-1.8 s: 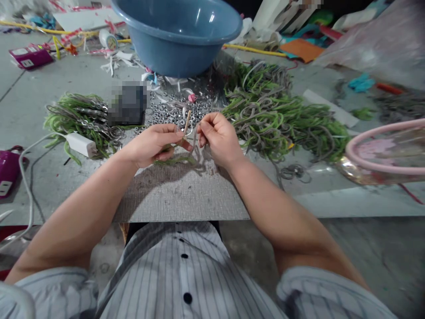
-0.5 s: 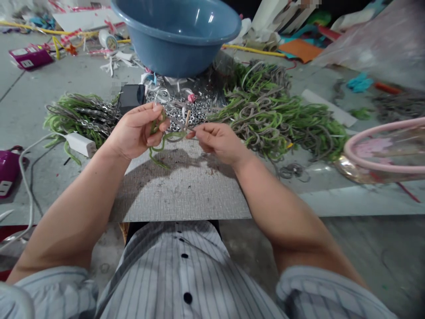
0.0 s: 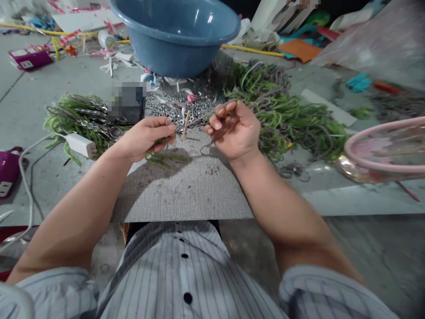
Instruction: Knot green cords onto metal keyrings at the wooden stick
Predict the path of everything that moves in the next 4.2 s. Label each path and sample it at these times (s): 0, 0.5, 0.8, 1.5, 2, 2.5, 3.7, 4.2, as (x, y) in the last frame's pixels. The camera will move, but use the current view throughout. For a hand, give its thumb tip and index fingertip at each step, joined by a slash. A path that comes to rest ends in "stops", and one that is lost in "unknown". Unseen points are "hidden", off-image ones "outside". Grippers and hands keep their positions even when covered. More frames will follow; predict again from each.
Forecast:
green and grey cord bundle: (181, 129) (184, 132) (183, 133) (181, 134) (180, 134) (181, 133) (182, 138) (177, 139)
left hand: (179, 128)/(170, 135) (179, 134)/(174, 141) (181, 135)/(176, 141) (177, 131)/(171, 138) (175, 130)/(170, 138) (177, 128)/(174, 136) (183, 140)/(178, 150) (173, 128)/(169, 138)
right hand: (234, 96)/(225, 113) (238, 94)/(223, 110) (234, 97)/(223, 113) (233, 103)/(227, 112) (232, 102)/(225, 109) (204, 118)/(200, 122) (184, 144)/(174, 131) (179, 151)/(172, 128)

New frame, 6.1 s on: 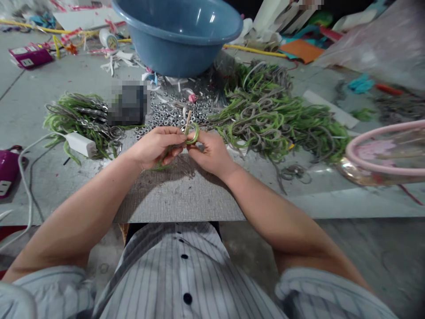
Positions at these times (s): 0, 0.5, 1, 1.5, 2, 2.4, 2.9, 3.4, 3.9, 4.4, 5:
green and grey cord bundle: (191, 141) (189, 139) (185, 143) (187, 144) (186, 138) (184, 138) (183, 136) (177, 138) (177, 139) (172, 132) (190, 142)
left hand: (188, 139)/(180, 145) (186, 135)/(180, 142) (187, 136)/(182, 143) (190, 132)/(184, 143) (186, 128)/(178, 138) (181, 124)/(176, 135) (180, 124)/(174, 134) (171, 116)/(164, 127) (172, 119)/(166, 129) (166, 111)/(163, 124) (188, 137)/(185, 140)
right hand: (189, 147)/(184, 148) (189, 142)/(186, 150) (180, 148)/(188, 159) (177, 151)/(186, 156) (181, 142)/(190, 148) (186, 138)/(192, 140) (186, 147)/(189, 149) (178, 163)/(184, 165) (177, 169)/(186, 171) (178, 143)/(188, 155) (193, 130)/(194, 136)

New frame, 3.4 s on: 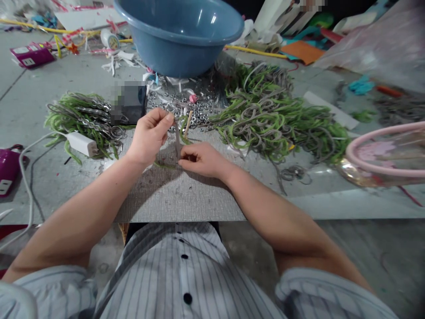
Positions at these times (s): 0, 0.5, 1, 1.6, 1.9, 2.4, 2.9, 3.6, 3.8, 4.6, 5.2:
green and grey cord bundle: (178, 138) (178, 139) (173, 132) (191, 142) (191, 144) (189, 143) (186, 141) (186, 149) (184, 152) (182, 152) (185, 155)
left hand: (172, 116)/(165, 127) (173, 119)/(167, 129) (167, 111)/(164, 124) (189, 137)/(186, 140) (190, 143)/(183, 148) (190, 148)/(181, 153) (185, 140)/(176, 146) (185, 151)/(176, 159) (182, 150)/(173, 161) (165, 146)/(175, 140) (170, 158)/(185, 160)
right hand: (179, 163)/(185, 165) (178, 169)/(187, 171) (179, 143)/(189, 155) (195, 130)/(195, 136) (195, 129)/(196, 135) (193, 127)/(195, 134) (192, 120)/(194, 125) (186, 135)/(190, 134) (184, 146)/(187, 138) (193, 162)/(189, 162) (194, 167)/(189, 171)

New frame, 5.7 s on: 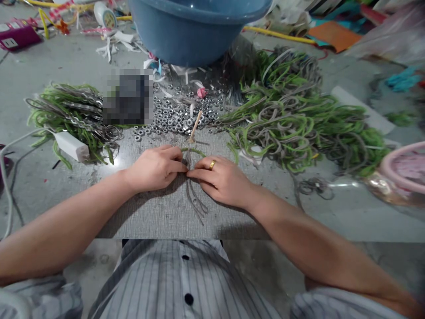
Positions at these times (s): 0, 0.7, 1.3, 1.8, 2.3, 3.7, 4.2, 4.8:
left hand: (177, 168)/(185, 173) (184, 176)/(180, 172) (179, 186)/(171, 185) (187, 193)/(177, 180) (184, 177)/(182, 174) (169, 153)/(180, 150) (165, 152)/(161, 138) (170, 144)/(165, 149)
right hand: (198, 177)/(185, 178) (193, 189)/(196, 191) (196, 188)/(206, 189) (210, 125)/(205, 120) (203, 138)/(203, 139) (229, 148)/(234, 152) (227, 140)/(226, 143) (204, 151)/(202, 156)

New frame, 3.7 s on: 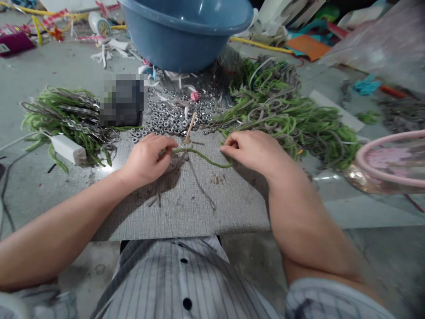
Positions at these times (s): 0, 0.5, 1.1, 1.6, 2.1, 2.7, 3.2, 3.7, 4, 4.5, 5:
left hand: (166, 153)/(176, 150) (162, 152)/(158, 140) (167, 144)/(162, 150) (165, 136)/(166, 143) (166, 137)/(166, 144) (179, 164)/(185, 149) (183, 163)/(184, 163) (180, 164)/(180, 164) (179, 165)/(177, 166) (179, 164)/(178, 163) (182, 162)/(181, 163)
right hand: (223, 148)/(227, 151) (220, 140)/(220, 143) (200, 150)/(198, 155) (185, 169)/(178, 157) (185, 173)/(180, 155) (191, 162)/(185, 139) (189, 165)/(184, 132) (188, 163)/(188, 129) (189, 162)/(190, 129) (190, 161)/(190, 131) (192, 151)/(188, 157)

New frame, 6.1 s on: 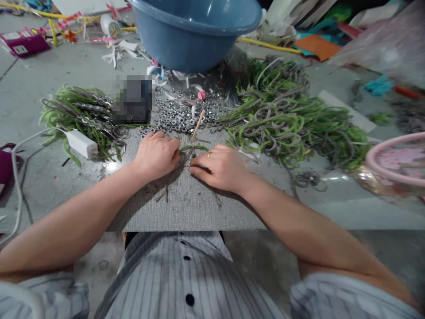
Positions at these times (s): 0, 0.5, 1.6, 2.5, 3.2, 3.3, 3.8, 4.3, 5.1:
green and grey cord bundle: (189, 153) (186, 154) (192, 155) (191, 155) (191, 157) (191, 157) (192, 156) (193, 156) (198, 155)
left hand: (174, 152)/(172, 155) (174, 149)/(172, 152) (187, 153)/(190, 156) (187, 153)/(185, 157) (185, 156)/(182, 160) (185, 156)/(182, 160) (185, 156)/(182, 161) (189, 160)/(187, 157) (189, 160)/(188, 156)
right hand: (188, 168)/(192, 168) (184, 171)/(189, 170) (192, 155)/(191, 154) (193, 156)/(192, 152) (190, 159)/(189, 156) (192, 158)/(189, 156) (192, 158)/(193, 161) (195, 158)/(196, 163) (231, 137)/(234, 140)

